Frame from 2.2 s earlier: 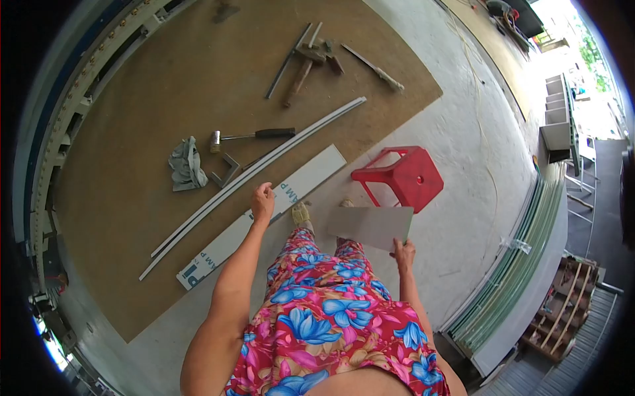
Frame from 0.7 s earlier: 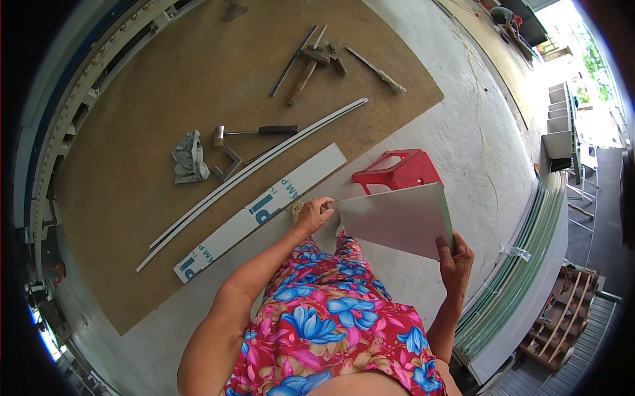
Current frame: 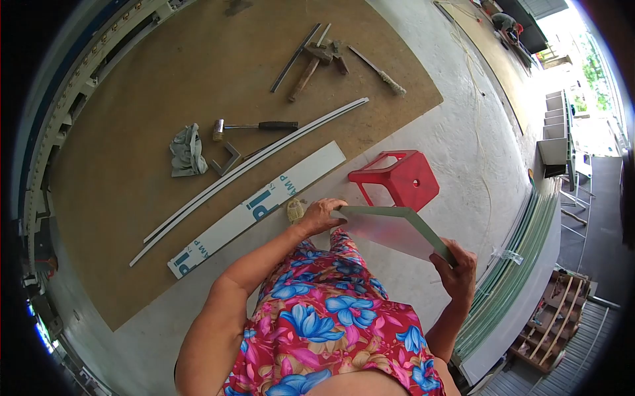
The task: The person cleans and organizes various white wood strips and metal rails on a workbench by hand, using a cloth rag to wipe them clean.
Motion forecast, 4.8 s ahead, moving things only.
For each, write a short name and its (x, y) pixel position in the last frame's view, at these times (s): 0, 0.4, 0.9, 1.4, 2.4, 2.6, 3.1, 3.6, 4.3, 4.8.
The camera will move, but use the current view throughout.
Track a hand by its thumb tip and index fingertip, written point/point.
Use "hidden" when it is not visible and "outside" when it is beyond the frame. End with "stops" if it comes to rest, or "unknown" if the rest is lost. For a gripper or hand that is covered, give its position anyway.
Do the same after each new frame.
wide plain white board: (393, 230) (388, 231) (382, 234) (396, 231) (229, 264) (190, 281) (207, 288) (187, 301) (160, 255) (149, 254)
left hand: (346, 223)/(345, 206) (351, 223)/(345, 212) (365, 230)/(362, 216) (377, 220)/(378, 202) (147, 270)/(177, 237) (120, 277)/(152, 247) (146, 323)/(113, 295) (141, 335)/(117, 309) (124, 305)/(114, 303) (110, 288)/(105, 284)
right hand: (432, 256)/(436, 243) (425, 256)/(428, 242) (416, 255)/(418, 239) (432, 245)/(436, 230) (283, 284)/(272, 257) (255, 313)/(234, 281) (213, 324)/(177, 307) (236, 239)/(225, 225) (192, 172)/(187, 164) (183, 155)/(186, 146)

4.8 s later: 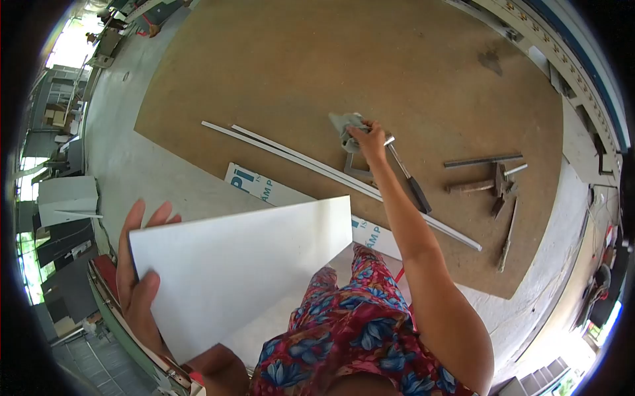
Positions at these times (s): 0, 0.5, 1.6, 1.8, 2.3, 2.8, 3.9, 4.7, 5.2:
wide plain white board: (246, 267) (287, 277) (267, 246) (243, 239) (243, 253) (235, 258) (250, 258) (273, 277) (248, 271)
grey cloth rag: (350, 131) (169, 283) (187, 219) (318, 187) (304, 197) (299, 206) (381, 217) (222, 202) (313, 181)
left hand: (156, 275)/(145, 207) (154, 236)/(161, 166) (133, 173)/(161, 140) (128, 183)/(150, 152) (126, 208)/(151, 174) (126, 212)/(147, 177) (126, 214)/(150, 181) (110, 218)/(152, 181) (129, 240)/(147, 183)
right hand: (350, 129)/(359, 123) (193, 326)/(185, 308) (198, 262)/(195, 240) (310, 205)/(321, 191) (300, 221)/(309, 204) (290, 228)/(303, 212) (370, 236)/(379, 223) (230, 250)/(211, 228) (302, 206)/(309, 185)

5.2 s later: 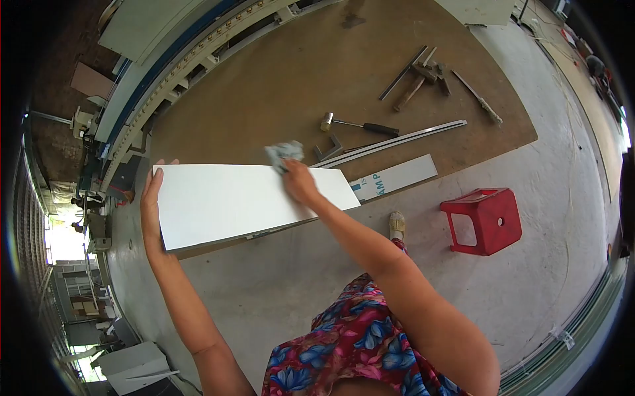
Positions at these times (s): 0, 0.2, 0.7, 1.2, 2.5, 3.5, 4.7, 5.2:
wide plain white board: (253, 200) (251, 202) (262, 203) (265, 218) (255, 197) (225, 240) (235, 228) (239, 223)
grey cloth rag: (285, 156) (340, 176) (294, 127) (343, 161) (329, 190) (275, 226) (326, 205) (326, 198)
left hand: (157, 168)/(167, 160) (165, 173)/(167, 163) (180, 179)/(171, 157) (181, 216)/(163, 186) (194, 209)/(204, 189) (174, 271)/(137, 217) (163, 263)/(137, 206) (163, 266)/(138, 212)
right hand: (288, 174)/(283, 159) (336, 190)/(335, 178) (312, 156)/(300, 139) (349, 177)/(343, 166) (330, 207)/(334, 194) (291, 256)/(277, 234) (323, 209)/(325, 204) (326, 197)/(328, 192)

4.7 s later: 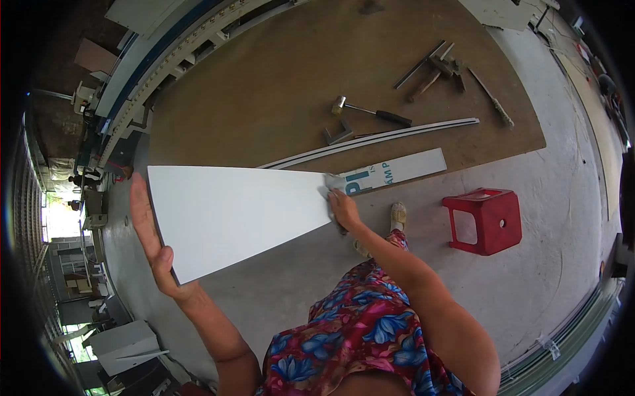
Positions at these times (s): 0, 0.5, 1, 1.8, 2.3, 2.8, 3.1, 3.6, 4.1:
wide plain white board: (248, 212) (260, 185) (243, 198) (227, 225) (234, 260) (239, 252) (254, 251) (252, 156) (233, 95)
grey cloth rag: (334, 190) (333, 183) (257, 178) (311, 193) (163, 214) (324, 187) (356, 184) (412, 186) (428, 196)
left hand: (164, 251)/(136, 183) (165, 253)/(137, 190) (160, 241)/(140, 178) (166, 255)/(143, 197) (180, 255)/(162, 233) (194, 268)/(168, 245) (213, 278)/(207, 267) (179, 141)/(182, 130) (165, 115)/(166, 114)
right hand: (331, 194)/(333, 189) (334, 182)/(335, 177) (267, 208)/(264, 182) (314, 196)/(314, 190) (173, 202)/(169, 191) (323, 170)/(324, 169) (363, 175)/(364, 179) (427, 179)/(424, 181) (438, 191)/(437, 195)

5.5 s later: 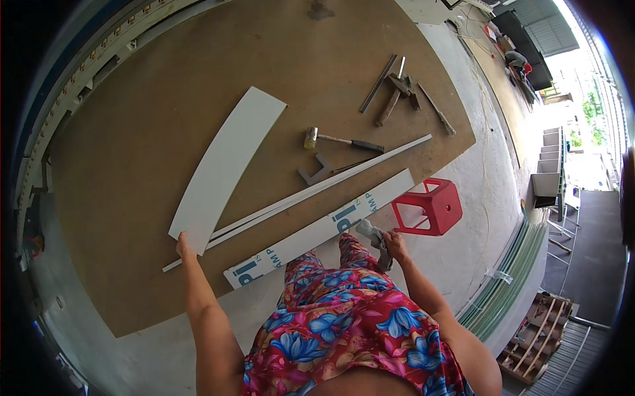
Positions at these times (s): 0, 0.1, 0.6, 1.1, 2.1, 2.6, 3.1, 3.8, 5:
wide plain white board: (223, 166) (223, 167) (231, 155) stops
grey cloth rag: (376, 241) (375, 241) (370, 240) (376, 244) (410, 218) (465, 178) (483, 257) (414, 186) (407, 214)
long white strip with blue lettering: (322, 229) (322, 229) (322, 229) (323, 227) (329, 227) (420, 237) (497, 238) (522, 233) (421, 210)
left hand: (182, 229)/(186, 230) (183, 231)/(186, 233) (219, 274)/(206, 282) (231, 269)/(242, 276) (211, 276)/(212, 272) (255, 325)/(222, 287) (452, 373)/(389, 328) (450, 376)/(383, 358) (526, 354)/(486, 358)
right hand: (385, 233)/(384, 235) (384, 232)/(383, 235) (377, 232)/(376, 234) (384, 236)/(384, 238) (426, 214)/(420, 216) (482, 178)/(470, 169) (454, 289)/(473, 275) (414, 183)/(412, 181) (417, 194)/(406, 195)

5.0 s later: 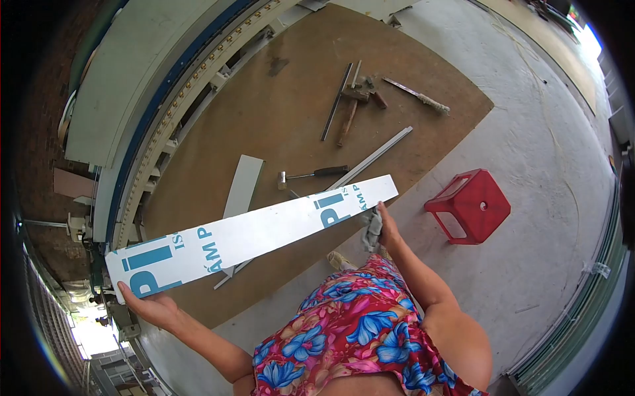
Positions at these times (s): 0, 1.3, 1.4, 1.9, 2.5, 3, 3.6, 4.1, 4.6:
grey cloth rag: (372, 230) (398, 192) (347, 171) (79, 248) (346, 181) (389, 189) (371, 191) (286, 192) (176, 230)
long white strip with blue lettering: (263, 230) (230, 251) (219, 250) (257, 237) (256, 234) (263, 230) (255, 231) (246, 235) (258, 228)
left hand: (119, 285)/(121, 270) (81, 316)/(69, 233) (81, 309)/(71, 230) (92, 287)/(87, 241) (91, 299)/(86, 221) (87, 299)/(82, 216) (89, 292)/(86, 221) (93, 292)/(89, 225) (91, 287)/(91, 220)
right hand: (379, 205)/(369, 209) (416, 178)/(406, 175) (364, 161)/(350, 156) (110, 290)/(104, 263) (355, 201)/(351, 190) (390, 204)/(390, 199) (373, 202)/(371, 198) (299, 216)/(291, 202) (200, 266)/(181, 246)

